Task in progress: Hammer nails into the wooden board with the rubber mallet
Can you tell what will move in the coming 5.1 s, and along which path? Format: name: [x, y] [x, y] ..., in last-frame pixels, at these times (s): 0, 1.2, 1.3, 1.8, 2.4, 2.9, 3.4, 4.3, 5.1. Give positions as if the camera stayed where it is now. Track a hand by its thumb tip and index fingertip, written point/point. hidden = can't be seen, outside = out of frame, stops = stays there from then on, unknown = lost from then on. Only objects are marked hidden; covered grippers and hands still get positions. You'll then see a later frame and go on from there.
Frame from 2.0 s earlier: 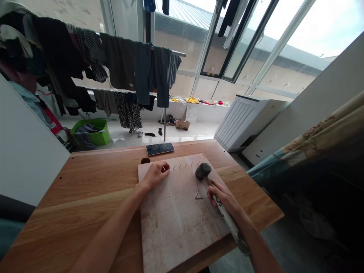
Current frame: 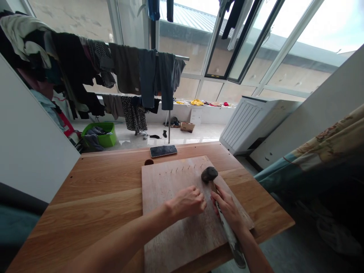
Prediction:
rubber mallet: [221, 212] [192, 201] [187, 198] [191, 200] [222, 215] [221, 213] [189, 204] [179, 199] [205, 210]
metal nail: hidden hidden hidden hidden hidden [169, 172] [159, 171] [158, 173] [161, 175]
left hand: [202, 203]/[199, 205] [165, 172]/[167, 173] [165, 172]/[167, 174] [166, 172]/[166, 171] [206, 209]/[204, 210] [167, 175]/[171, 176] [160, 172]/[162, 171] [160, 173]/[161, 167] [160, 174]/[157, 162]
right hand: [210, 192]/[211, 197] [182, 185]/[178, 179] [176, 183]/[172, 177] [182, 185]/[177, 178] [212, 194]/[208, 191] [210, 193]/[207, 193] [180, 187]/[175, 179] [169, 184]/[164, 175] [207, 191]/[206, 193]

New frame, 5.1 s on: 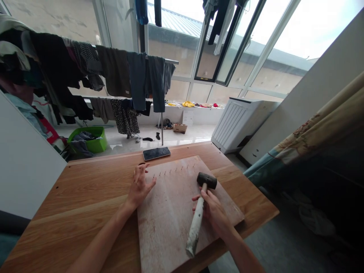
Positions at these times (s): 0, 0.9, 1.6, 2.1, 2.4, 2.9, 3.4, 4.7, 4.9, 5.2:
rubber mallet: [200, 209] [191, 209] stops
wooden board: [181, 209] [219, 189] [181, 208] [178, 208] [178, 208] [178, 208] [178, 208] [172, 209] [140, 215] [107, 224]
small bunch of metal nails: hidden hidden hidden [154, 178] [159, 177] [165, 174] [169, 171] hidden hidden hidden
small bunch of metal nails: hidden hidden hidden [185, 171] [185, 170] [174, 172] [174, 172] hidden hidden hidden
left hand: [154, 177]/[151, 165] [199, 215]/[201, 197] [143, 214]/[143, 205] [152, 179]/[153, 176] [155, 179]/[160, 176] [164, 176]/[168, 174] [169, 173]/[173, 169] unknown

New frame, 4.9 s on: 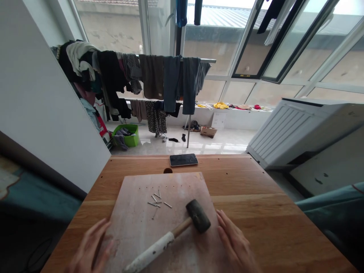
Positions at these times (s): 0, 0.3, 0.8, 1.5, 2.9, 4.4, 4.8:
rubber mallet: [169, 237] [169, 237] [169, 237] [237, 254] [265, 240] [259, 239] [259, 238]
wooden board: [162, 224] [134, 224] [187, 227] [202, 219] stops
left hand: [108, 241]/[109, 225] [78, 225]/[77, 217] [136, 235]/[140, 226] [195, 194]/[197, 192] [226, 189]/[228, 191] [217, 193]/[220, 191] [214, 184]/[221, 186]
right hand: [222, 229]/[216, 213] [187, 232]/[181, 213] [252, 229]/[248, 217] [230, 238]/[230, 246] [256, 224]/[251, 217] [249, 223]/[246, 217] [249, 225]/[246, 218]

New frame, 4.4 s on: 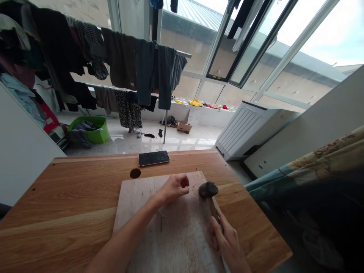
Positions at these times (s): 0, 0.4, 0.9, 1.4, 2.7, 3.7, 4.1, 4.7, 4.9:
rubber mallet: [218, 227] [218, 227] [218, 227] [214, 221] [210, 220] [207, 222] [213, 229] [212, 232] [213, 234]
left hand: [185, 191]/[188, 189] [183, 182]/[189, 183] [187, 185]/[188, 187] [188, 187]/[188, 187] [187, 187]/[187, 187] [185, 188]/[185, 182] [162, 202]/[162, 201] [177, 184]/[180, 182] [177, 184]/[179, 184]
right hand: [211, 216]/[210, 209] [211, 217]/[210, 210] [210, 215]/[208, 209] [206, 204]/[206, 200] [203, 205]/[201, 201] [199, 211]/[198, 204] [205, 221]/[205, 216] [201, 219]/[203, 213] [201, 217]/[202, 217]

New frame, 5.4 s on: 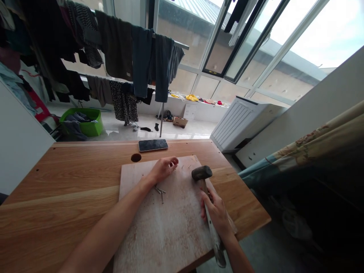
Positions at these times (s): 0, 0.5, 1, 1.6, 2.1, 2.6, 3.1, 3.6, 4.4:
rubber mallet: [209, 213] [206, 198] [198, 176] [190, 185] [191, 183] [192, 184] [191, 183] [187, 186] [188, 186]
wooden board: [168, 207] [170, 198] [170, 194] stops
metal nail: hidden hidden hidden hidden [157, 176] [163, 167] [169, 159] stops
left hand: [176, 166]/[177, 166] [175, 158]/[177, 158] [174, 161]/[176, 158] [174, 161]/[177, 156] [160, 168]/[158, 165] [161, 175]/[164, 174] [170, 160]/[170, 159] [169, 162]/[170, 159] [160, 176]/[158, 174]
right hand: [201, 191]/[200, 196] [198, 180]/[197, 184] [195, 163]/[190, 161] [184, 170]/[181, 172] [186, 169]/[184, 173] [186, 169]/[183, 172] [186, 169]/[184, 173] [182, 173]/[178, 170] [182, 173]/[179, 171]

